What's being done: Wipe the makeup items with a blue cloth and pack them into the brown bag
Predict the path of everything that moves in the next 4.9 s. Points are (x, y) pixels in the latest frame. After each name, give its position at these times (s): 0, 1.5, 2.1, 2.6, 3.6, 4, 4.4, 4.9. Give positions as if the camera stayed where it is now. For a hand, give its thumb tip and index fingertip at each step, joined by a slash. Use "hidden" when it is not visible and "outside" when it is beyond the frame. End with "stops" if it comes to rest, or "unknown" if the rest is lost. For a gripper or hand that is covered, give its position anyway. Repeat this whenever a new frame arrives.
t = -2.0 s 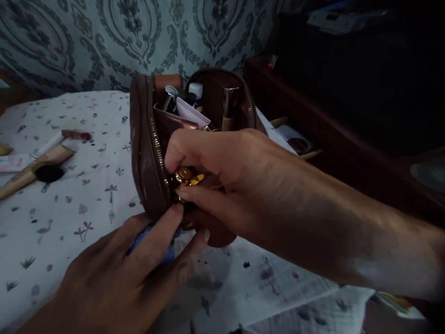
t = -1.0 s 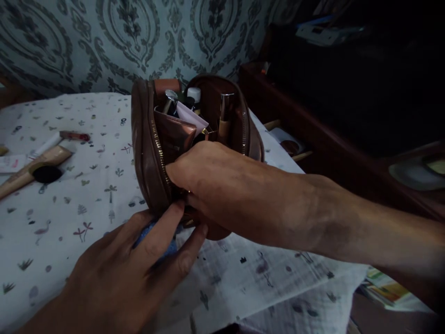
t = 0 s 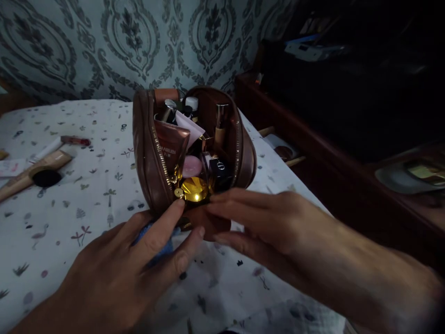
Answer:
blue cloth: (156, 243) hidden (82, 200) (74, 244) (74, 257) (66, 256) (84, 255) (88, 248)
red lip gloss tube: (75, 141) (74, 145) (96, 173) (89, 234) (83, 243) (78, 247) (80, 248) (84, 246)
left hand: (159, 266)/(200, 231) (64, 154)/(77, 144) (90, 180)/(92, 176) (76, 240)/(97, 220) (64, 266)/(89, 244) (63, 266)/(81, 251) (91, 258)/(104, 243) (90, 255)/(102, 249)
right hand: (216, 226)/(200, 219) (118, 283)/(117, 292) (110, 244)/(101, 235) (115, 225)/(114, 212) (121, 235)/(103, 230) (117, 236)/(109, 238) (118, 238)/(106, 240) (117, 240)/(103, 241)

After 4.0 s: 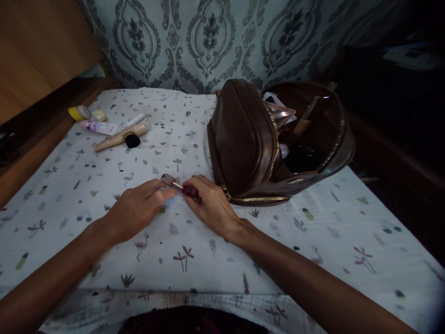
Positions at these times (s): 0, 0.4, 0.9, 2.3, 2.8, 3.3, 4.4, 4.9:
blue cloth: (164, 192) (175, 196) (174, 193) (157, 193) (149, 192) (151, 194) (137, 205) (143, 202)
red lip gloss tube: (179, 186) (181, 187) (182, 187) (175, 189) (174, 192) (175, 196) (169, 198) (167, 200)
left hand: (161, 198)/(174, 192) (178, 200)/(190, 192) (175, 198)/(183, 198) (158, 186)/(161, 188) (159, 184)/(160, 182) (159, 190)/(160, 190) (147, 196)/(150, 195) (154, 194)/(157, 193)
right hand: (187, 195)/(183, 193) (188, 196)/(182, 193) (188, 197)/(179, 193) (184, 197)/(173, 192) (178, 200)/(180, 199) (179, 199)/(178, 198) (179, 200)/(175, 201) (178, 201)/(171, 204)

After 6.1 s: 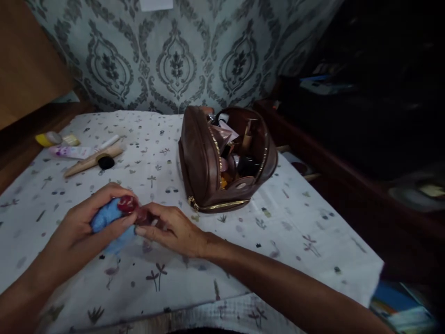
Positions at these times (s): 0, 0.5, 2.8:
blue cloth: (111, 223) (138, 243) (204, 213)
red lip gloss tube: (132, 208) (167, 211) hidden
left hand: (133, 209)/(134, 202) (146, 214)/(152, 203) (208, 229)/(224, 201)
right hand: (129, 234)/(134, 223) (186, 219)/(186, 203) (246, 190)/(248, 202)

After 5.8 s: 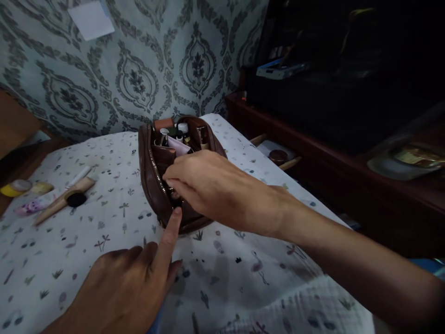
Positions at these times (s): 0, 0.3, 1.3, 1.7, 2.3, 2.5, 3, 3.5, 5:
blue cloth: (156, 323) (133, 293) (98, 236) (76, 214) (66, 220) (70, 221) (77, 216) (77, 210) hidden
small round pot with black lid: (76, 199) (76, 199) (76, 199) (76, 199) (81, 205) (84, 206) (89, 202) stops
left hand: (165, 255)/(181, 213) (142, 255)/(147, 236) (97, 219)/(101, 219) (77, 201)/(69, 194) (70, 204)/(78, 198) (68, 204)/(77, 202) (80, 202)/(86, 195) (73, 200)/(78, 195) unknown
right hand: (177, 184)/(184, 204) (189, 181)/(187, 197) (174, 207)/(173, 198) (164, 223)/(151, 220) (108, 243)/(100, 242) (106, 245)/(101, 244) (105, 246)/(101, 244) (111, 241)/(102, 244) (111, 246)/(100, 250)

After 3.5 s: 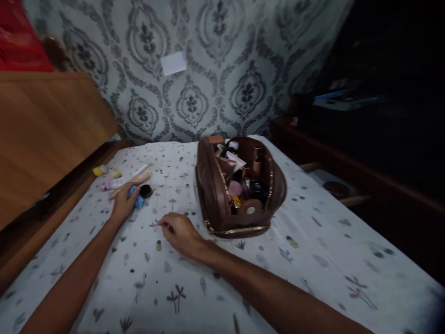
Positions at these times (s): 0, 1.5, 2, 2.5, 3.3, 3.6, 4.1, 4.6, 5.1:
blue cloth: (137, 197) hidden hidden (125, 236) (146, 238) (145, 233) (154, 231) (157, 238) (153, 242)
small jar with yellow lid: (100, 171) hidden hidden (133, 223) (161, 222) (158, 229) (165, 220) (165, 228) (163, 226)
right hand: (162, 228)/(154, 228) (162, 232)/(153, 232) (161, 232)/(154, 230) (158, 230)/(154, 224) (157, 232)/(156, 212) (159, 236)/(151, 223) (161, 212)/(165, 218) (161, 211)/(170, 226) (163, 217)/(166, 224)

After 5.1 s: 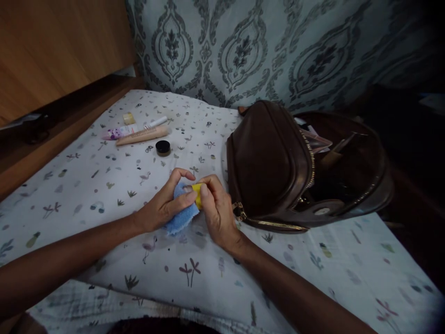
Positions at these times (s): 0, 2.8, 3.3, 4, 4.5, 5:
blue cloth: (181, 210) hidden hidden (287, 138) (232, 160) (168, 164)
small jar with yellow lid: (195, 195) (442, 116) (353, 127) (296, 134) stops
right hand: (199, 185)/(197, 193) outside/(443, 108) (304, 135)/(295, 135) outside/(444, 101) outside/(408, 275) (205, 217)/(202, 224)

